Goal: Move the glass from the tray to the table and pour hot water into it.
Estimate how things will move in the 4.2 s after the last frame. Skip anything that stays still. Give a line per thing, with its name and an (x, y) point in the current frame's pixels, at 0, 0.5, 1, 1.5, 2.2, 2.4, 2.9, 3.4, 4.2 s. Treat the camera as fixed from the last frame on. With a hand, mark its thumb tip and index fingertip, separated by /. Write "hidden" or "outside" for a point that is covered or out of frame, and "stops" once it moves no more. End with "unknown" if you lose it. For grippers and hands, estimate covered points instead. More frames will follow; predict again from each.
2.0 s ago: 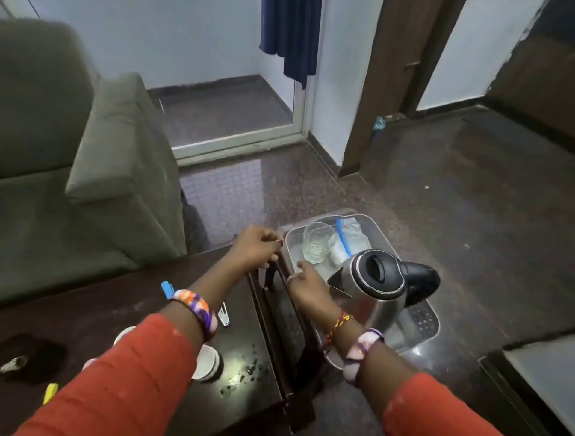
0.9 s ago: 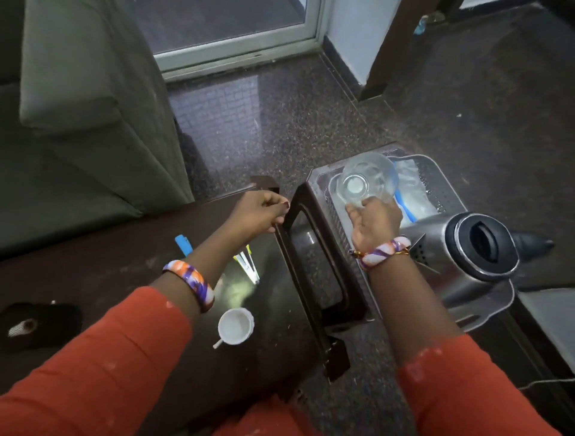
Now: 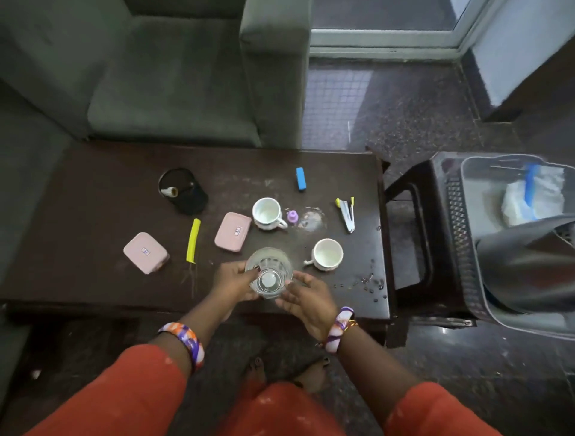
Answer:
steel electric kettle: (530, 267) (530, 267) (530, 267) (530, 267) (528, 258) (544, 232) (435, 197) (327, 275) (338, 295)
left hand: (259, 271)/(263, 269) (260, 267)/(254, 263) (346, 294)/(344, 306) outside outside/(567, 224) (566, 206)/(558, 202) (321, 213)/(313, 191) (273, 296)/(252, 251) (274, 284)/(258, 243)
right hand: (283, 284)/(280, 276) (296, 304)/(292, 298) (369, 291)/(363, 277) outside outside outside (565, 207)/outside (333, 268)/(360, 262) (317, 276)/(344, 278)

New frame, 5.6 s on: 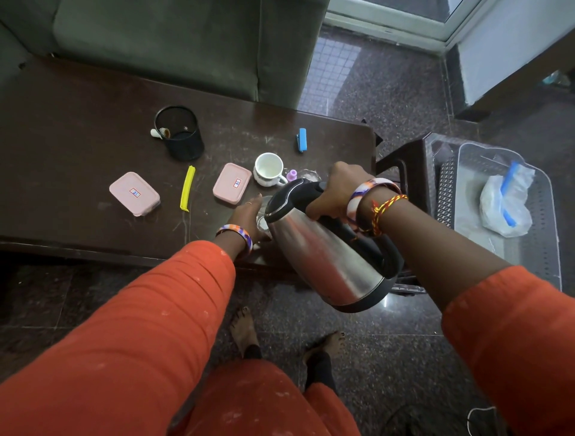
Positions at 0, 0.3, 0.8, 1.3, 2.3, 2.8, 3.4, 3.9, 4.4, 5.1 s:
steel electric kettle: (329, 247) (329, 248) (331, 245) (332, 244) (332, 244) (335, 244) (338, 245) (340, 252) (469, 243) (561, 238)
left hand: (272, 230)/(262, 195) (272, 228)/(261, 195) (271, 228)/(261, 195) (269, 229)/(261, 193) (267, 235)/(258, 195) (268, 235)/(257, 196) (267, 233)/(257, 195) (253, 219)/(251, 205) (373, 199)/(373, 191) (477, 216)/(474, 203)
right hand: (309, 211)/(331, 198) (306, 211)/(328, 198) (307, 208)/(327, 197) (307, 208)/(329, 196) (305, 207)/(327, 197) (310, 208)/(331, 201) (320, 210)/(346, 204) (359, 241)/(375, 236) (535, 264)/(542, 261) outside

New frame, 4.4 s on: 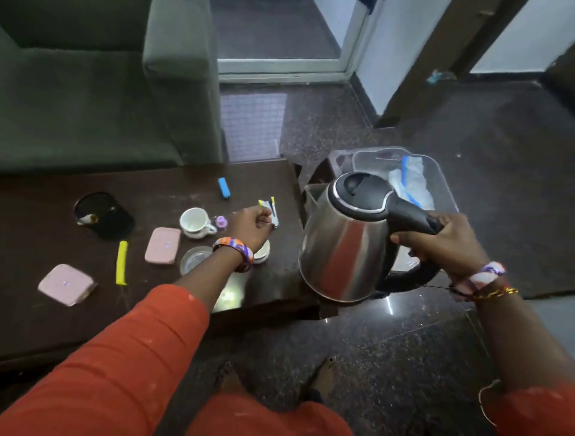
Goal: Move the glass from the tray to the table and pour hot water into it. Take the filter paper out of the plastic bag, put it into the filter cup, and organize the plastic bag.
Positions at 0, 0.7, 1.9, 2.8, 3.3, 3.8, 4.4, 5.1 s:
clear drinking glass: (194, 261) (194, 261) (194, 261) (149, 261) (99, 234) (125, 221) (127, 227) (125, 201)
steel electric kettle: (352, 237) (431, 209) (422, 212) stops
left hand: (269, 224)/(271, 217) (367, 210)/(364, 200) (206, 255)/(199, 243) (91, 259)/(97, 253) (63, 248)/(68, 241) (71, 239)/(78, 234) (81, 241)/(92, 234) (222, 193)/(227, 191)
right hand: (392, 239)/(401, 234) (466, 207)/(483, 205) (284, 273)/(281, 237) (147, 277)/(154, 241) (101, 254)/(106, 220) (134, 245)/(129, 209) (150, 242)/(126, 215) (239, 183)/(244, 161)

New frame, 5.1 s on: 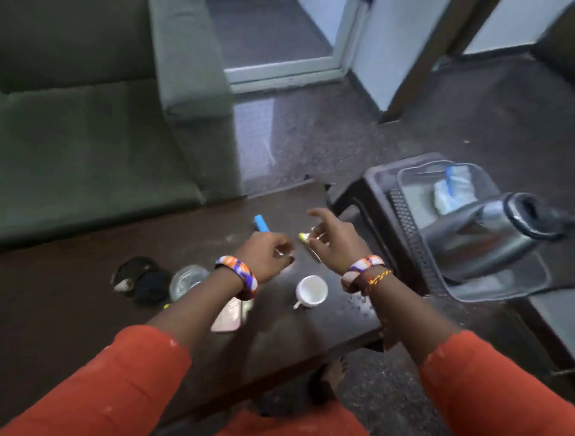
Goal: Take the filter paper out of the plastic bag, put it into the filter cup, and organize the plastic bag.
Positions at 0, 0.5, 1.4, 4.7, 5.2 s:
clear plastic bag with blue zip: (454, 189) (454, 189) (466, 194) (149, 359) (60, 381)
white filter paper: (451, 195) (451, 195) (451, 195) (137, 299) (124, 319)
left hand: (292, 255)/(293, 249) (439, 172)/(458, 170) (467, 182)/(453, 188) (7, 362)/(10, 367) unknown
right hand: (307, 240)/(306, 213) (472, 159)/(477, 132) (484, 198)/(471, 198) (164, 368)/(198, 313) (121, 352)/(112, 338)

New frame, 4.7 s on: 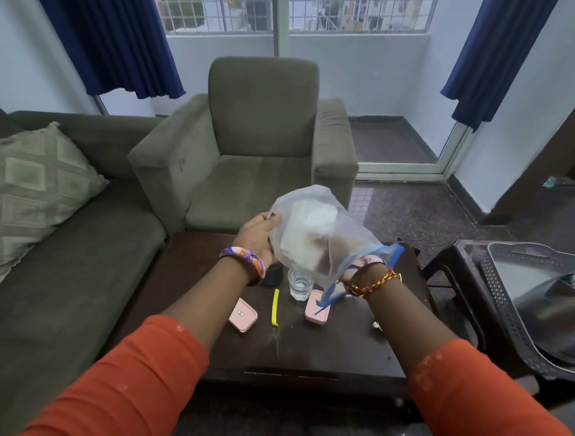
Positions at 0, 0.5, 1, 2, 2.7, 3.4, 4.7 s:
clear plastic bag with blue zip: (325, 238) (244, 275) (194, 298) (186, 298) stops
white filter paper: (307, 232) (280, 254) (238, 268) (271, 237) (266, 257) (269, 263) (270, 266)
right hand: (324, 251)/(336, 248) (285, 263)/(280, 256) (241, 279)/(236, 268) (270, 247)/(271, 244) (273, 258)/(275, 250) (274, 287)/(280, 272) (264, 305)/(261, 296)

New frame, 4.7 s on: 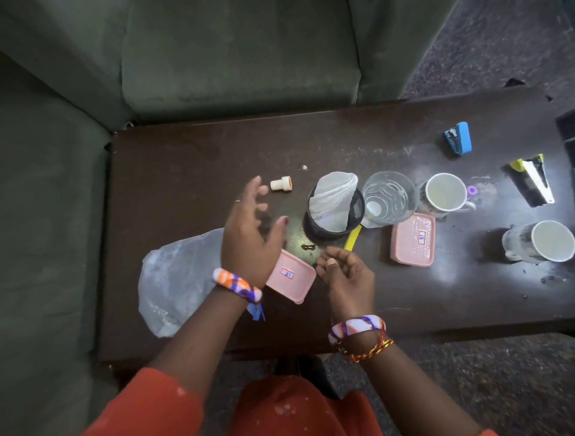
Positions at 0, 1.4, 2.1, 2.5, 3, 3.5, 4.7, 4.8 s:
clear plastic bag with blue zip: (184, 280) (198, 245) (195, 254) (168, 234) (173, 235) (170, 223) (179, 237) (189, 235)
left hand: (285, 216)/(259, 173) (174, 242)/(154, 238) (147, 251)/(153, 241) (148, 253)/(155, 249) (132, 261)/(150, 251) (157, 265)/(187, 268) (132, 229)/(160, 230) (151, 233)/(155, 228)
right hand: (330, 261)/(324, 252) (224, 212)/(232, 211) (187, 192)/(206, 202) (180, 167)/(196, 183) (185, 213)/(204, 211) (202, 225)/(199, 221) (232, 214)/(206, 216) (238, 198)/(211, 196)

